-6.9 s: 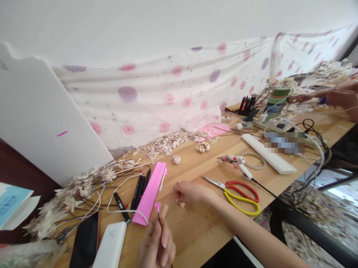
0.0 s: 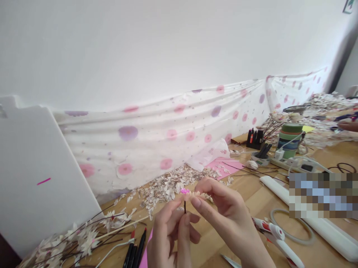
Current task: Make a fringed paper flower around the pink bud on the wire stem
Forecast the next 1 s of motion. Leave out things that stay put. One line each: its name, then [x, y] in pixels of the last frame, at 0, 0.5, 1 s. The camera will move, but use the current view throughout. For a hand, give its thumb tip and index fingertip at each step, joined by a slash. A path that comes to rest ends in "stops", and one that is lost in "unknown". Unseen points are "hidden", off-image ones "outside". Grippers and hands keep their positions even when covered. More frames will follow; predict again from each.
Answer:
beige fringed paper strip: [199, 195] [195, 195] [189, 195]

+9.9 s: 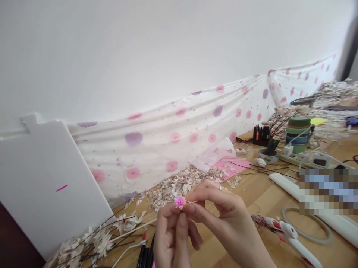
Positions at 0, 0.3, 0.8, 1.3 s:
left hand: [183, 208]/[183, 213] [183, 210]/[181, 212] [178, 209]/[176, 207] [176, 208]/[177, 206]

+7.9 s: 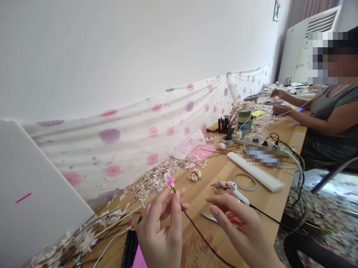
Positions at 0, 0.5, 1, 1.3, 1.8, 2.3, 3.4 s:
wire stem with pink bud: [178, 199] [206, 202] [214, 209] [216, 213] [207, 208] [209, 208] [189, 197]
beige fringed paper strip: [172, 185] [203, 200] [212, 209] [214, 213] [204, 207] [205, 208] [187, 188]
left hand: [179, 194]/[174, 187] [199, 208]/[206, 200] [199, 213]/[210, 207] [198, 215]/[208, 210] [201, 213]/[202, 207] [202, 214]/[204, 207] [192, 196]/[185, 191]
right hand: [207, 206]/[203, 203] [205, 207]/[200, 200] [216, 220]/[208, 209] [216, 222]/[212, 213] [228, 235]/[210, 195] [207, 220]/[208, 210] [225, 190]/[232, 195]

